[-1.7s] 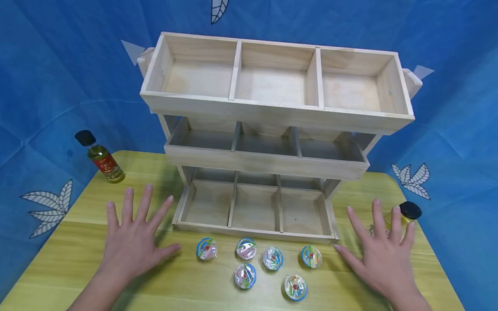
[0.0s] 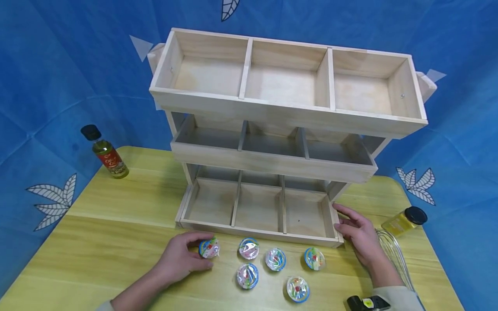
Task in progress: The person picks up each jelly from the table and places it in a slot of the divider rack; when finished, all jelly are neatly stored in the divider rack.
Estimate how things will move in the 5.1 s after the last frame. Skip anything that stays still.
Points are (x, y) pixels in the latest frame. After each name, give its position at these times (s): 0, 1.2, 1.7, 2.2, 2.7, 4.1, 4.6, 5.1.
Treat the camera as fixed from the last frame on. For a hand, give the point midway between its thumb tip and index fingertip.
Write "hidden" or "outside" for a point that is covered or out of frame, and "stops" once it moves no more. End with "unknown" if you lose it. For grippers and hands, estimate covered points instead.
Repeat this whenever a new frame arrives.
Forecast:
pink jelly cup: (209, 249) (211, 233) (212, 209) (223, 199) (225, 197) stops
left hand: (215, 250) (219, 234) (219, 210) (228, 199) (231, 197) (225, 195) (238, 234) (246, 269)

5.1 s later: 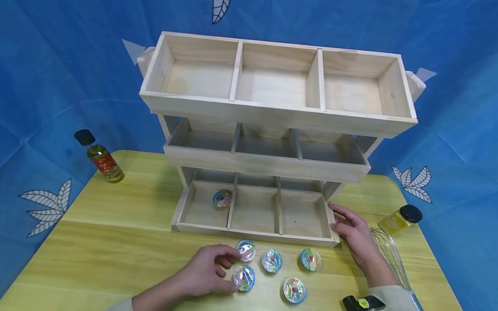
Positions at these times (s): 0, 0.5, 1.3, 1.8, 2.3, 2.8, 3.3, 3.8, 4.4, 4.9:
pink jelly cup: (244, 278) (244, 278) (241, 279) (230, 276) (223, 240) (215, 214) (215, 212) (218, 213) stops
left hand: (241, 271) (247, 279) (244, 279) (234, 276) (227, 242) (218, 216) stops

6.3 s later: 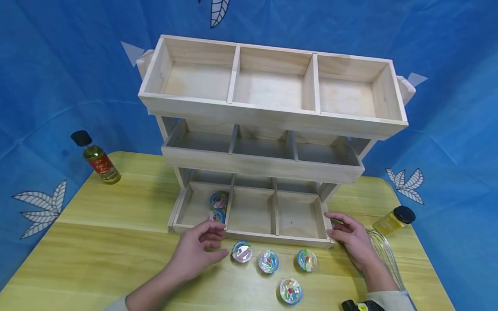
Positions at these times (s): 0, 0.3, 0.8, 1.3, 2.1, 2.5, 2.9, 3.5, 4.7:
pink jelly cup: (241, 251) (241, 251) (241, 251) (242, 252) (244, 244) (250, 219) (256, 205) (262, 201) (265, 202)
left hand: (229, 239) (234, 249) (246, 252) (248, 255) (250, 247) (255, 222) (261, 206) (269, 202) (265, 202)

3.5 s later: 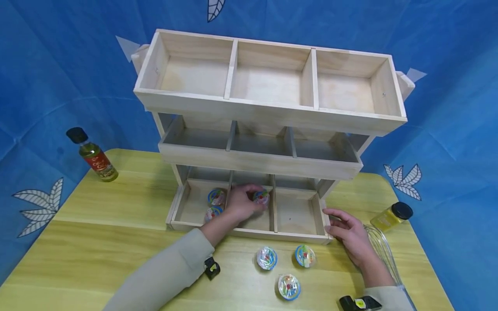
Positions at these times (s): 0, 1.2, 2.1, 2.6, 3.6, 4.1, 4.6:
pink jelly cup: (267, 258) (267, 258) (267, 258) (267, 258) (267, 258) (264, 259) (263, 233)
left hand: (267, 199) (263, 199) (265, 249) (269, 260) (272, 261) (270, 261) (268, 234)

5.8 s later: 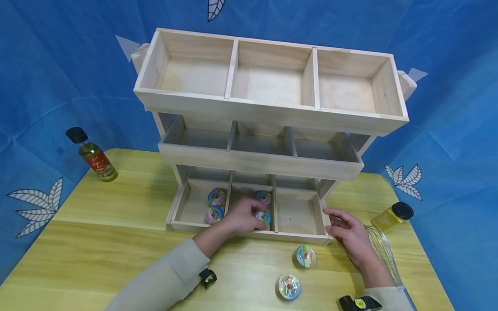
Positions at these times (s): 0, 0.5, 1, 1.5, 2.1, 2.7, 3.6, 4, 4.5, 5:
yellow jelly cup: (289, 287) (289, 287) (289, 287) (289, 287) (289, 287) (289, 287) (290, 287) (289, 286) (293, 269) (299, 237)
left hand: (269, 219) (268, 221) (267, 216) (271, 218) (293, 259) (293, 289) (294, 289) (294, 287) (298, 271) (304, 238)

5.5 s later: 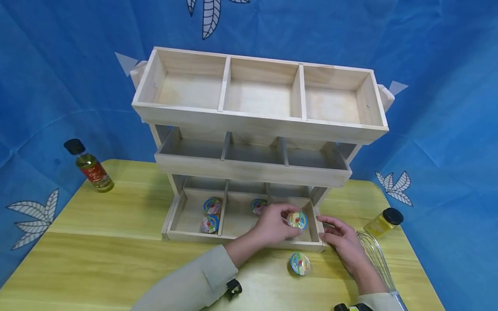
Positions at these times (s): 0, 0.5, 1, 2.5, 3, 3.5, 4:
yellow jelly cup: (296, 220) (302, 210) stops
left hand: (302, 220) (308, 210) (307, 210) (312, 219) (311, 249) (306, 266) (304, 266)

